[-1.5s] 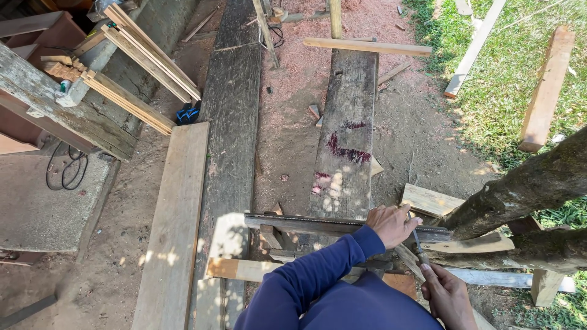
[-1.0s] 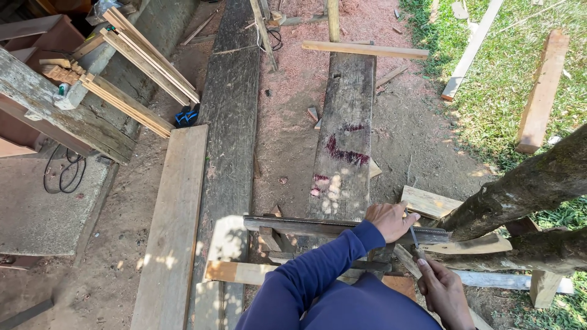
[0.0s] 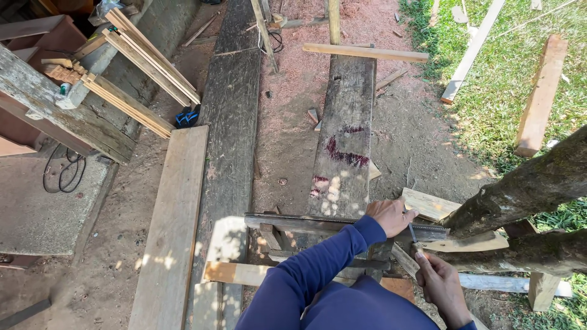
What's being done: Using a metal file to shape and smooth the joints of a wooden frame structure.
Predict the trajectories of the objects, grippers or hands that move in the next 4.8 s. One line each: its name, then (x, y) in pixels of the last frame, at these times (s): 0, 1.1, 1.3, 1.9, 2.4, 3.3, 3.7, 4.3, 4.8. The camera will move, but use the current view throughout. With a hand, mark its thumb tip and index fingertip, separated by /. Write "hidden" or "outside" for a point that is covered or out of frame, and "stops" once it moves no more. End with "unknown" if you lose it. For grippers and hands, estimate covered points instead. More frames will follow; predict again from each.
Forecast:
left hand: (417, 212)/(401, 208) (418, 212)/(404, 207) (416, 211)/(403, 206) (410, 213)/(400, 203) (409, 210)/(400, 202) (404, 210)/(399, 206) (398, 212)/(395, 197) (394, 215)/(399, 199) (400, 206)/(397, 208)
right hand: (420, 256)/(411, 259) (421, 256)/(413, 261) (420, 260)/(412, 268) (417, 261)/(410, 266) (416, 257)/(409, 262) (416, 260)/(409, 258) (412, 255)/(407, 255) (416, 266)/(411, 269) (414, 267)/(409, 269)

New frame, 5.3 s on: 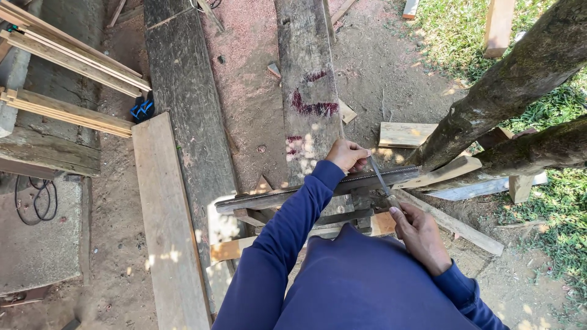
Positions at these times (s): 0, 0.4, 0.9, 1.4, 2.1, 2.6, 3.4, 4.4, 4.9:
right hand: (392, 210)/(389, 216) (387, 216)/(391, 206) (391, 219)/(389, 214) (385, 209)/(384, 216) (389, 205)/(388, 216) (389, 203)/(386, 201) (394, 205)/(388, 204) (396, 211)/(389, 209) (391, 209)/(396, 201)

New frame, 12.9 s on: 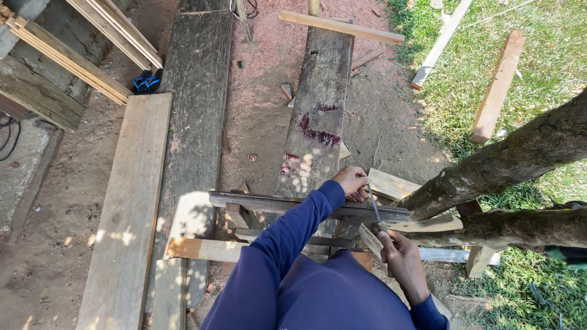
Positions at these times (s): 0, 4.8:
metal file with wooden handle: (380, 220) (367, 223)
left hand: (369, 180)/(367, 182) (357, 180)/(357, 185)

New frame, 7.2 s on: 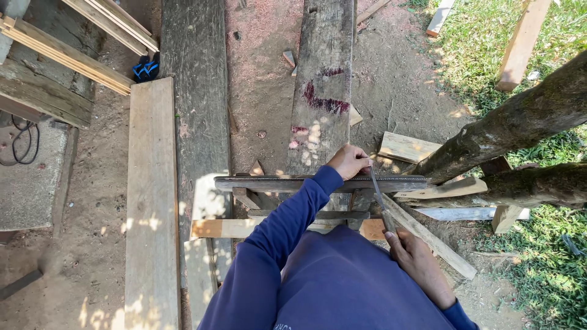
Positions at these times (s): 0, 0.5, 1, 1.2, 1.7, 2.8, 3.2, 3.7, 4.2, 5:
metal file with wooden handle: (382, 207) (379, 195) (378, 195) (376, 191) (377, 188) (376, 184) stops
left hand: (372, 161)/(370, 165) (370, 153)/(368, 157) (370, 150)/(368, 156) (369, 147)/(368, 152) (370, 146)/(370, 152) (369, 144)/(368, 151) (372, 143)/(370, 151) (373, 145)/(371, 151) (374, 145)/(373, 151) (374, 147)/(370, 157)
right hand: (389, 235)/(392, 248) (384, 223)/(379, 229) (382, 218)/(376, 227) (379, 214)/(375, 224) (380, 207)/(376, 220) (378, 202)/(377, 215) (379, 199)/(378, 214) (379, 198)/(380, 214) (380, 198)/(380, 212) (382, 194)/(383, 204)

